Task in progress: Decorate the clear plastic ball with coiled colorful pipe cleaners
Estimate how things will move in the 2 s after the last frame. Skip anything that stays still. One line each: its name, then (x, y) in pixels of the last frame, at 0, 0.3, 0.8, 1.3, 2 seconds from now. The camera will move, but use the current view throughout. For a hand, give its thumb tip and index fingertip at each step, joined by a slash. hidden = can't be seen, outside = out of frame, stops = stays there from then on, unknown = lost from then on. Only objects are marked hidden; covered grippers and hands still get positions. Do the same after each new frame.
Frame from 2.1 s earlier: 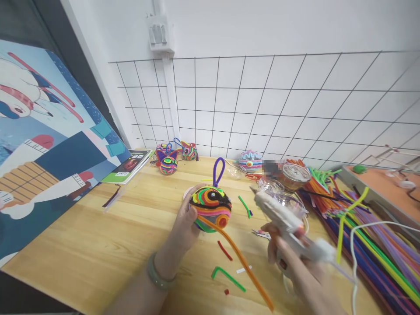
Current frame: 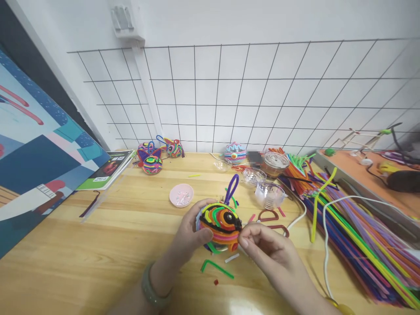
left hand: (211, 234)/(214, 204) (211, 232)/(217, 204) (211, 227)/(218, 205) (196, 217)/(222, 205) (222, 239)/(221, 202)
right hand: (238, 238)/(241, 248) (238, 237)/(241, 247) (239, 236)/(245, 234) (241, 235)/(236, 214) (241, 236)/(238, 214)

